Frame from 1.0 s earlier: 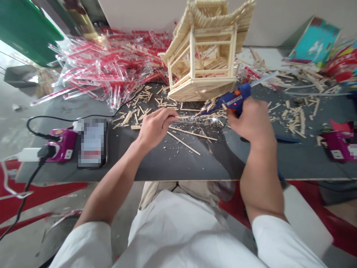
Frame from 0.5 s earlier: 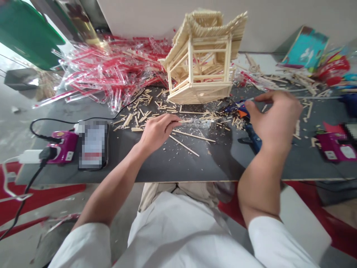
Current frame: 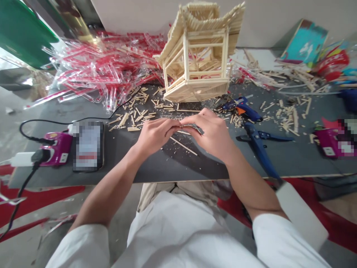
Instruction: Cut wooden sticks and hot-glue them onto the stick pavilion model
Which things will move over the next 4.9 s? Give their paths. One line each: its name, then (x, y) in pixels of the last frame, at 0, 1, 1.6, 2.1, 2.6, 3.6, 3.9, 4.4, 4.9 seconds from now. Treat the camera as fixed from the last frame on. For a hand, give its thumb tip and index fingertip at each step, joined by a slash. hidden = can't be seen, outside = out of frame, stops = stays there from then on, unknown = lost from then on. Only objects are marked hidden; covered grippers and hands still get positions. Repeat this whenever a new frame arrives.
left hand: (178, 127)/(180, 126) (177, 124)/(180, 121) (176, 123)/(177, 128) (177, 125)/(177, 129) (177, 126)/(178, 130) (183, 126)/(179, 132) (181, 127)/(180, 127) (184, 131)/(183, 130) (184, 133)/(180, 111)
right hand: (184, 128)/(182, 126) (197, 116)/(193, 117) (191, 123)/(190, 122) (190, 125)/(188, 124) (188, 127)/(187, 128) (190, 123)/(188, 119) (180, 133)/(184, 123) (182, 135)/(184, 129) (186, 124)/(186, 123)

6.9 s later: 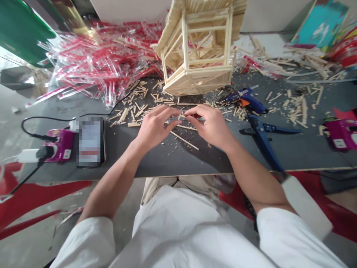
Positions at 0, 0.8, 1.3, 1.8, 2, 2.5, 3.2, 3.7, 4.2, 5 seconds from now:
short wooden stick with glued end piece: (179, 115) (179, 115) (179, 114) (178, 115) (179, 116) (185, 109) (186, 113) (189, 106) (187, 104) (182, 110)
left hand: (181, 121)/(181, 115) (172, 111)/(174, 110) (168, 112)/(167, 111) (165, 110)/(166, 105) (171, 111)/(174, 111) (178, 113)/(177, 111) (180, 120)/(181, 119) (176, 112)/(175, 110) (173, 111)/(173, 108) (175, 116)/(173, 113)
right hand: (185, 117)/(184, 119) (187, 114)/(187, 117) (190, 115)/(187, 117) (188, 115)/(187, 116) (185, 117)/(185, 113) (188, 115)/(191, 104) (191, 111)/(193, 108) (201, 101)/(206, 99) (198, 107)/(205, 102) (190, 113)/(191, 111)

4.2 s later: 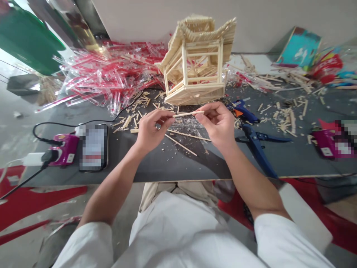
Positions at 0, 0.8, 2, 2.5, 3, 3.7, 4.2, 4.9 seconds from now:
left hand: (173, 120)/(174, 117) (175, 124)/(173, 121) (176, 124)/(174, 121) (171, 116)/(172, 118) (160, 111)/(158, 111) (178, 120)/(180, 110) (176, 120)/(175, 118) (152, 90)/(146, 87)
right hand: (196, 117)/(202, 112) (189, 122)/(190, 120) (190, 120)/(190, 121) (192, 119)/(192, 119) (195, 118)/(196, 114) (202, 116)/(204, 115) (196, 119)/(198, 117) (199, 116)/(201, 113)

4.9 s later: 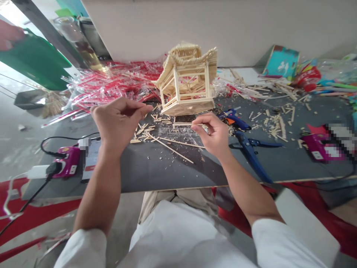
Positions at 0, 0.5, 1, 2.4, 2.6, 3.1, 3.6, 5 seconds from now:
short wooden stick with glued end piece: (183, 124) (191, 111) (173, 77) (148, 61) (147, 61) (148, 59) hidden (144, 58)
left hand: (148, 106)/(143, 105) (164, 75)/(161, 73) (165, 81)/(168, 81) (147, 74)/(143, 64) stops
right hand: (191, 127)/(193, 125) (202, 113)/(204, 111) (172, 89)/(175, 71) (178, 107)/(168, 86) (178, 107)/(169, 87) (180, 104)/(170, 84) (177, 92)/(175, 85) (182, 92)/(182, 88)

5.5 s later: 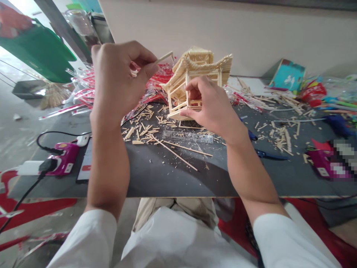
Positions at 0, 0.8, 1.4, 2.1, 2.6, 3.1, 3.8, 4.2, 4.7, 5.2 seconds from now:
short wooden stick with glued end piece: (162, 59) (161, 58) (167, 63) (166, 62) (162, 57) (153, 51) (156, 53) stops
left hand: (158, 72)/(160, 64) (156, 70)/(159, 62) (162, 73)/(163, 68) (162, 74)/(162, 69) (158, 70)/(159, 64) (148, 66)/(152, 56) (150, 69)/(153, 56) (149, 67)/(153, 57) (150, 67)/(153, 58) (151, 70)/(156, 59)
right hand: (182, 115)/(186, 95) (181, 111)/(188, 101) (183, 110)/(189, 101) (181, 107)/(187, 101) (192, 94)/(191, 93) (194, 97)/(186, 103) (189, 90)/(199, 100) (188, 93)/(198, 101) unknown

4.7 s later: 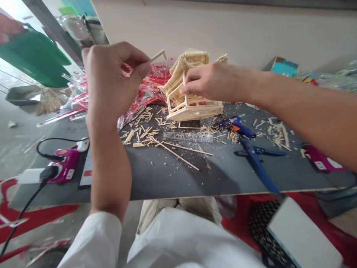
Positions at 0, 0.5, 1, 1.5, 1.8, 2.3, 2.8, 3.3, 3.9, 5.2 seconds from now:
blue hot glue gun: (238, 126) (238, 126) (238, 126) (238, 126) (238, 126) (238, 126) (238, 126) (243, 123) (268, 98) (272, 61)
short wooden stick with glued end piece: (155, 57) (155, 59) (154, 56) (149, 53) (152, 58) (152, 57) (153, 58) (163, 65) (161, 68) (185, 81)
left hand: (149, 72)/(152, 63) (151, 74)/(155, 63) (149, 70)/(151, 60) (145, 70)/(146, 56) (148, 71)/(148, 60) (146, 72)/(147, 60) (149, 72)/(150, 63) (158, 77)/(158, 70) (153, 78)/(151, 71) (180, 84)/(179, 82)

